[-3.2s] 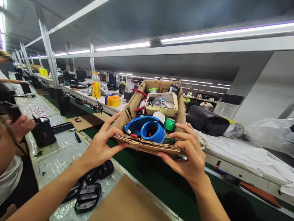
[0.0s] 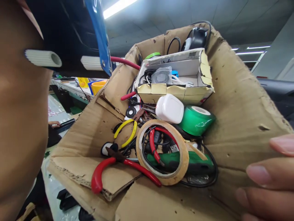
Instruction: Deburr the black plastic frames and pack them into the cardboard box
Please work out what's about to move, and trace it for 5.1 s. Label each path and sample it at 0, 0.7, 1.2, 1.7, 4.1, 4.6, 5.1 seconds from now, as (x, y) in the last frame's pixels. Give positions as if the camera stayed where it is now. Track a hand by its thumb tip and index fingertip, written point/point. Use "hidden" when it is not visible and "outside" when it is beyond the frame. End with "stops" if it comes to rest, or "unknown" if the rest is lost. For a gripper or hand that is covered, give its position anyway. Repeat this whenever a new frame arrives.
small cardboard tool box: hidden (151, 137) (149, 129) (148, 126) (160, 104) stops
blue tape dispenser: hidden (138, 88) (148, 134) (146, 139) hidden hidden hidden
red-handled cutting pliers: hidden hidden (138, 81) (131, 40) hidden hidden outside

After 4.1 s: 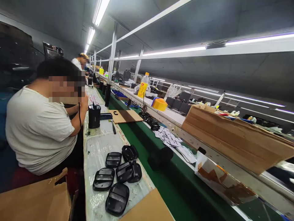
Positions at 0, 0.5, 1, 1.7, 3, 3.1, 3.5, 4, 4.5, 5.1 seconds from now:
cardboard box with torn taped lid: (37, 201) (37, 201) (37, 201) outside outside outside outside outside outside outside

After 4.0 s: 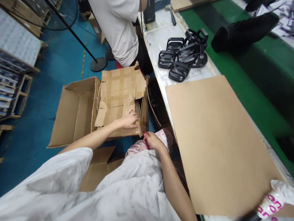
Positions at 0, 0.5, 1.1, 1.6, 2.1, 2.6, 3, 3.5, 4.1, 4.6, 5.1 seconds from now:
red-handled cutting pliers: (146, 138) (146, 136) (145, 138) (145, 130) (149, 138) (145, 147) (143, 145) (145, 146) (142, 145) (144, 139) (141, 149)
left hand: (139, 127)/(137, 124) (143, 127)/(144, 118) (143, 124)/(138, 122) (142, 123)/(137, 122) (144, 127)/(141, 121) (134, 126)/(138, 126) (130, 128)/(132, 133) (135, 144)/(135, 134) (127, 130)/(130, 130) (128, 133)/(132, 135) unknown
right hand: (144, 135)/(146, 138) (144, 130)/(145, 134) (144, 132)/(144, 135) (144, 124)/(143, 127) (151, 135)/(149, 138) (147, 142)/(146, 147) (140, 140)/(140, 146) (143, 142)/(143, 147) (139, 141)/(140, 145) (142, 140)/(144, 143) (139, 143)/(138, 148)

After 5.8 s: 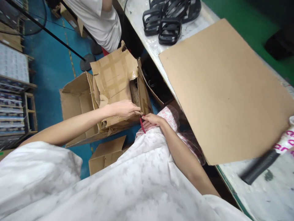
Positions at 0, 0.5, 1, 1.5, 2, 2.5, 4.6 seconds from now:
red-handled cutting pliers: (142, 123) (137, 128) (144, 125) (149, 117) (145, 108) (143, 109) (142, 124)
left hand: (135, 111)/(136, 112) (129, 102)/(130, 104) unknown
right hand: (141, 118)/(141, 122) (137, 123)/(137, 126) (144, 120)/(144, 123) (143, 113)/(145, 117) (143, 110)/(146, 109) (141, 112)/(144, 111) (139, 120)/(138, 120)

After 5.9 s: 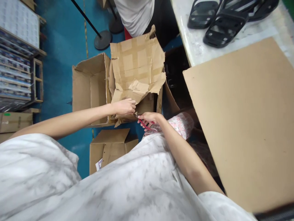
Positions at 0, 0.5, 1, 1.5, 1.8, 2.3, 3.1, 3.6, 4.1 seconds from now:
red-handled cutting pliers: (144, 123) (149, 137) (144, 126) (133, 131) (132, 128) (133, 127) (128, 128) (133, 132) (150, 114)
cardboard box with torn taped lid: (137, 79) (137, 78) (138, 80) (137, 78) (134, 79) (132, 77) (131, 77) (132, 80) (136, 82)
left hand: (134, 114)/(130, 114) (133, 114)/(133, 113) (126, 109)/(124, 110) (125, 108)/(122, 107) (125, 110)/(123, 110) (125, 111)/(123, 111) (125, 110)/(122, 111) (112, 85)/(108, 85) (140, 118)/(138, 119)
right hand: (138, 118)/(139, 122) (146, 130)/(145, 136) (141, 120)/(142, 124) (130, 124)/(131, 128) (129, 122)/(129, 125) (130, 122)/(131, 125) (123, 119)/(123, 122) (129, 127)/(130, 132) (148, 105)/(148, 106)

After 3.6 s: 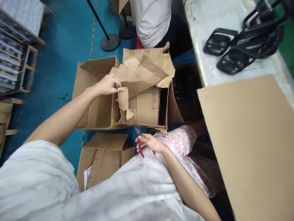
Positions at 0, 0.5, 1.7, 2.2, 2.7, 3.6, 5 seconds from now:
red-handled cutting pliers: (142, 142) (161, 126) (126, 113) (124, 121) (120, 130) (181, 127) hidden
cardboard box with torn taped lid: (145, 89) (149, 91) (149, 88) (144, 90) (146, 91) (150, 93) (147, 96)
left hand: (125, 91)/(120, 90) (149, 128)/(147, 129) (135, 109)/(135, 110) unknown
right hand: (137, 137)/(137, 142) (161, 117)/(158, 117) (129, 117)/(124, 115) (123, 120)/(123, 122) (119, 133)/(112, 126) (182, 125)/(179, 120) unknown

